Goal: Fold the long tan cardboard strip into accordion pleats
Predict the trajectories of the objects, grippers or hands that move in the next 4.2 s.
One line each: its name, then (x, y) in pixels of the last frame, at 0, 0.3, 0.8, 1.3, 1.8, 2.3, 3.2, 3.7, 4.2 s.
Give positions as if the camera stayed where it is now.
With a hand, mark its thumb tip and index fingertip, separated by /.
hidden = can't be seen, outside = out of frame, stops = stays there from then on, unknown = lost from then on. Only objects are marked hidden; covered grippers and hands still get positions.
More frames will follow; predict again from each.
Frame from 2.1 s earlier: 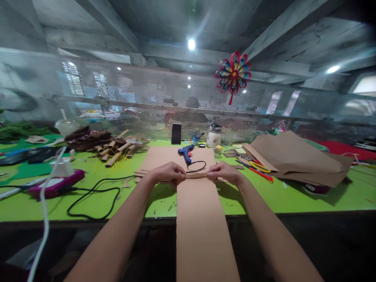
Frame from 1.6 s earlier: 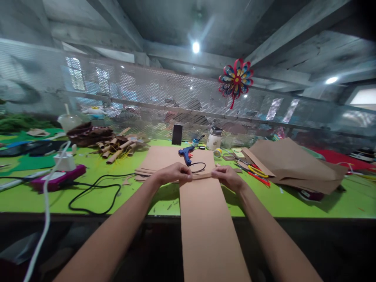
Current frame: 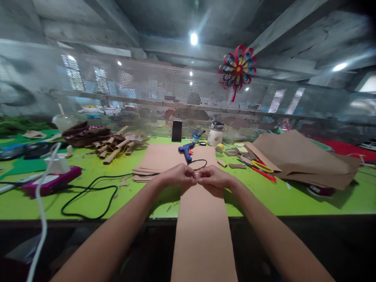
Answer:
long tan cardboard strip: (203, 230) (202, 230) (202, 238) (195, 221) (194, 220) (195, 224) (196, 216) (197, 214) (191, 211)
left hand: (197, 183)/(196, 184) (194, 182)/(193, 183) (195, 182)/(195, 185) (194, 182)/(194, 184) (192, 178)/(194, 182) (192, 181)/(194, 184) (198, 176)/(192, 182) (196, 174)/(192, 179) (192, 178)/(191, 182)

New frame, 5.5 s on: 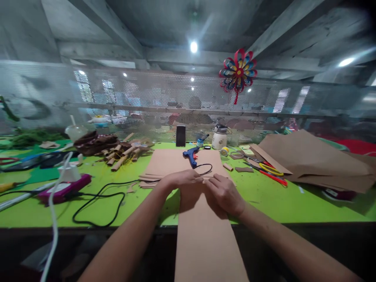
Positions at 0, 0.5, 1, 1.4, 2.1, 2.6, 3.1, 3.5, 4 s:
long tan cardboard strip: (206, 231) (204, 234) (199, 235) (206, 237) (207, 235) (208, 239) (202, 243) (206, 238) (211, 234)
left hand: (204, 180)/(197, 188) (202, 186)/(198, 190) (203, 184)/(197, 190) (206, 187)/(205, 191) (207, 186)/(203, 190) (207, 184)/(205, 189) (208, 183)/(205, 189) (210, 181)/(204, 187) (210, 180)/(206, 184)

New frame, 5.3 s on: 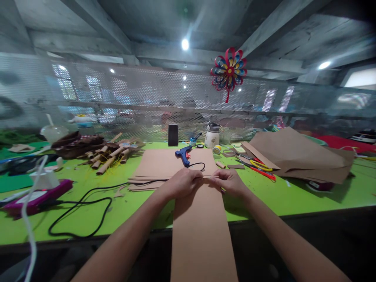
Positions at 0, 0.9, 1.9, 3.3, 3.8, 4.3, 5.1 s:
long tan cardboard strip: (201, 230) (201, 229) (202, 233) (204, 238) (206, 236) (206, 237) (206, 240)
left hand: (202, 180)/(199, 186) (201, 182)/(200, 186) (198, 178)/(194, 185) (198, 178)/(191, 183) (198, 177)/(189, 184) (199, 177)/(188, 182) (200, 180)/(195, 185)
right hand: (210, 179)/(211, 183) (208, 180)/(209, 184) (199, 177)/(204, 184) (204, 173)/(213, 183) (204, 173)/(211, 182) (205, 173)/(206, 180) (203, 181)/(202, 186)

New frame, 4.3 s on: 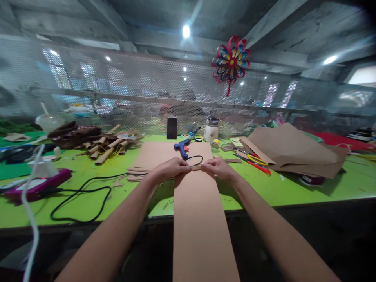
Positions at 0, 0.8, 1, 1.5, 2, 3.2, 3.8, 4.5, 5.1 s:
long tan cardboard strip: (200, 224) (200, 226) (200, 228) (204, 232) (204, 233) (199, 221) (202, 221) (201, 224) (206, 221)
left hand: (196, 169)/(185, 174) (196, 172)/(192, 177) (197, 172)/(192, 177) (192, 177)/(185, 181) (194, 176)/(190, 180) (191, 179)/(192, 181) (195, 183)/(193, 184) (194, 175)/(188, 177) (192, 169)/(185, 174)
right hand: (202, 166)/(202, 172) (199, 173)/(199, 178) (200, 172)/(200, 177) (199, 174)/(205, 180) (199, 175)/(201, 180) (194, 179)/(196, 184) (196, 180)/(199, 185) (199, 173)/(203, 178) (206, 162)/(207, 167)

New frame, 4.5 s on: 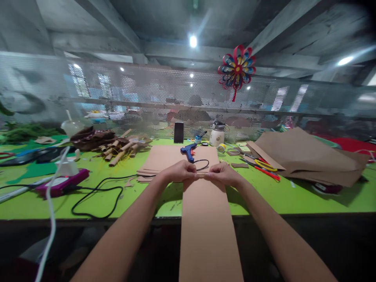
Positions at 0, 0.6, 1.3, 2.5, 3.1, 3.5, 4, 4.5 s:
long tan cardboard strip: (208, 227) (213, 225) (216, 227) (216, 223) (223, 215) (191, 212) (204, 227) (203, 224)
left hand: (200, 178)/(195, 180) (199, 172)/(192, 177) (200, 176)/(194, 181) (197, 172)/(187, 177) (208, 180)/(203, 189) unknown
right hand: (205, 176)/(209, 182) (212, 166)/(213, 171) (210, 172)/(211, 175) (217, 164)/(220, 171) (215, 182)/(209, 179) (213, 164)/(212, 166) (205, 178)/(204, 181) (205, 177)/(203, 176)

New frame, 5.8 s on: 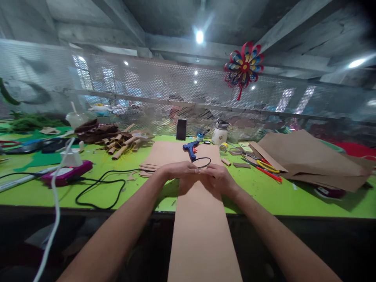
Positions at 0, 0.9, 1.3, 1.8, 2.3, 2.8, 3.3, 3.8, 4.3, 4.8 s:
long tan cardboard strip: (202, 225) (207, 225) (209, 225) (208, 224) (204, 222) (206, 221) (201, 217) (199, 216) (208, 218) (205, 222)
right hand: (205, 175)/(198, 173) (211, 174)/(204, 173) (211, 175)/(205, 174) (207, 173)/(205, 178) (210, 169)/(213, 179) (207, 171)/(207, 177) (209, 171)/(217, 185) (208, 170)/(217, 183) (208, 175)/(204, 175) (205, 175)/(200, 177)

